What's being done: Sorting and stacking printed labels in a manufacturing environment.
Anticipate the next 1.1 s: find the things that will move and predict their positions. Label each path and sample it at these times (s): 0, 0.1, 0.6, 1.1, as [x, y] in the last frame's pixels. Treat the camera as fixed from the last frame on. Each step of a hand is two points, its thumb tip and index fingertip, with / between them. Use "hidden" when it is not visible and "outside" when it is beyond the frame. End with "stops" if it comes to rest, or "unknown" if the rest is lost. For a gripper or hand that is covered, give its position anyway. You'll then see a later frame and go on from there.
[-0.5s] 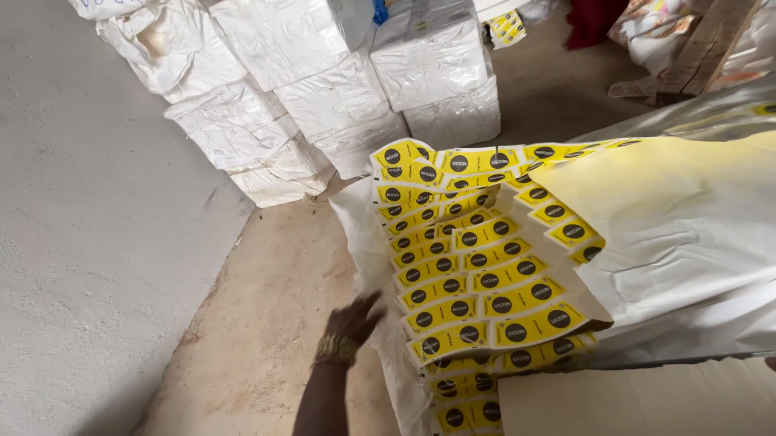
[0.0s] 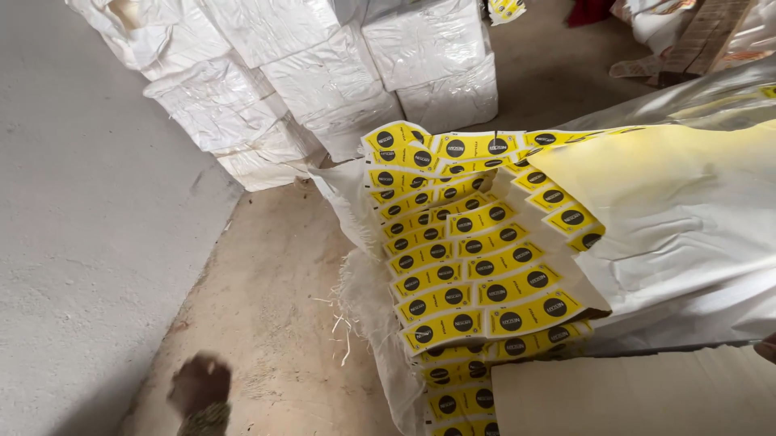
left hand: [242, 365]/[239, 361] [268, 314]/[268, 316] [490, 225]/[478, 209] [456, 213]/[447, 206]

